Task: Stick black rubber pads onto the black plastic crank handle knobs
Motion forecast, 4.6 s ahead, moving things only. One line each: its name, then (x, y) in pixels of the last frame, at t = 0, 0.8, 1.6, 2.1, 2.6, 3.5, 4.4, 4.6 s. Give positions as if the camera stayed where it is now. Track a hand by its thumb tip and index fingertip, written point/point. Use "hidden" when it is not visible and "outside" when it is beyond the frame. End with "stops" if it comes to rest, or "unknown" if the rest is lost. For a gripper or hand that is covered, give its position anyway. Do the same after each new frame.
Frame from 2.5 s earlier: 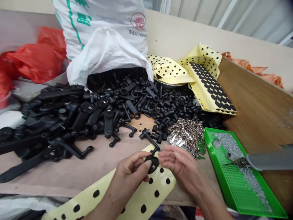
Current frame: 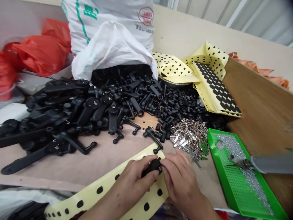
black plastic crank handle: (152, 167) (152, 167) (154, 172) (153, 170) (156, 174) stops
left hand: (158, 171)/(162, 170) (158, 171)/(161, 171) (156, 175)/(160, 168) (157, 176)/(160, 173) (155, 179)/(162, 178) (157, 176)/(163, 175) (158, 177)/(165, 175) (156, 177)/(163, 180)
right hand: (168, 169)/(160, 164) (170, 173)/(159, 164) (167, 175)/(161, 170) (170, 179)/(159, 171) (167, 173)/(166, 180) (170, 170)/(162, 166) (171, 171)/(165, 179) (167, 171)/(167, 178)

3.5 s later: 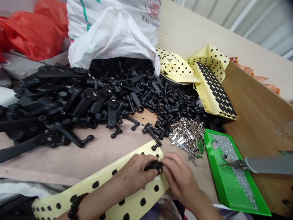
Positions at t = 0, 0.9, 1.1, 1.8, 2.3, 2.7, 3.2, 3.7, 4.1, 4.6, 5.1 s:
black plastic crank handle: (154, 166) (154, 167) (155, 168) (155, 169) (155, 168) (155, 166) (154, 159) (156, 163) (157, 162) (148, 159) (148, 154)
left hand: (156, 172)/(161, 171) (156, 173)/(163, 172) (155, 173)/(162, 176) (153, 174)/(155, 179) (153, 172)/(157, 177) (154, 171)/(160, 176) (159, 163)/(162, 154) (156, 154)/(158, 143) (150, 150)/(156, 150) (151, 163)/(150, 153) (148, 161)/(150, 153)
right hand: (169, 167)/(161, 162) (169, 168)/(163, 175) (165, 167)/(165, 174) (167, 169)/(168, 175) (165, 167)/(168, 171) (164, 163)/(167, 164) (167, 152)/(166, 153) (161, 169)/(154, 151) (166, 164)/(157, 158) (160, 160)/(152, 159) (161, 163)/(151, 157)

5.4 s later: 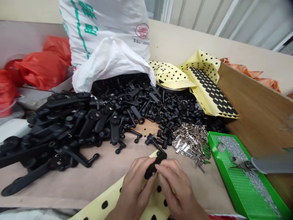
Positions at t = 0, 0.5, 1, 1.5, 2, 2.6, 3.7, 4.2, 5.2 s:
right hand: (165, 178)/(155, 169) (158, 181)/(152, 170) (162, 183)/(153, 168) (161, 185)/(153, 170) (162, 182)/(156, 174) (159, 176)/(153, 179) (163, 175)/(159, 180) (162, 174)/(157, 178) (160, 178)/(155, 181)

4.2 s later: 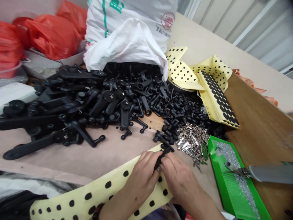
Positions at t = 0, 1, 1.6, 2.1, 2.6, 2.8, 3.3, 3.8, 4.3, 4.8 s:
black plastic crank handle: (162, 157) (161, 155) (160, 162) (160, 164) (162, 159) (162, 159) (163, 162) (167, 162) (170, 160) (172, 163)
black rubber ring pad: hidden hidden hidden hidden hidden hidden (169, 163) (173, 169) (173, 166) (176, 164)
left hand: (157, 167)/(165, 155) (156, 165)/(163, 153) (157, 168)/(166, 160) (157, 169)/(167, 162) (161, 166)/(167, 156) (161, 167)/(167, 157) (165, 172)/(167, 159) (167, 165)/(172, 155) (176, 170)/(174, 156) (181, 177)/(178, 166)
right hand: (166, 165)/(160, 169) (165, 169)/(159, 171) (164, 167)/(163, 174) (164, 167)/(164, 173) (169, 162)/(167, 165) (169, 162)/(168, 165) (177, 165)/(177, 171) (182, 170)/(186, 178) (199, 154)/(196, 154) (185, 169)/(181, 163)

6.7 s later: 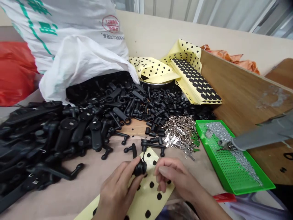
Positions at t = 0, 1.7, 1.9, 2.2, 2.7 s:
black plastic crank handle: (139, 165) hidden hidden (125, 157) (123, 158)
black rubber ring pad: (143, 163) (198, 162) (159, 169) (149, 170) hidden
right hand: (156, 170)/(156, 179) (202, 170)/(204, 175) (171, 177)/(168, 183) (153, 179)/(153, 182) (150, 198)/(145, 169)

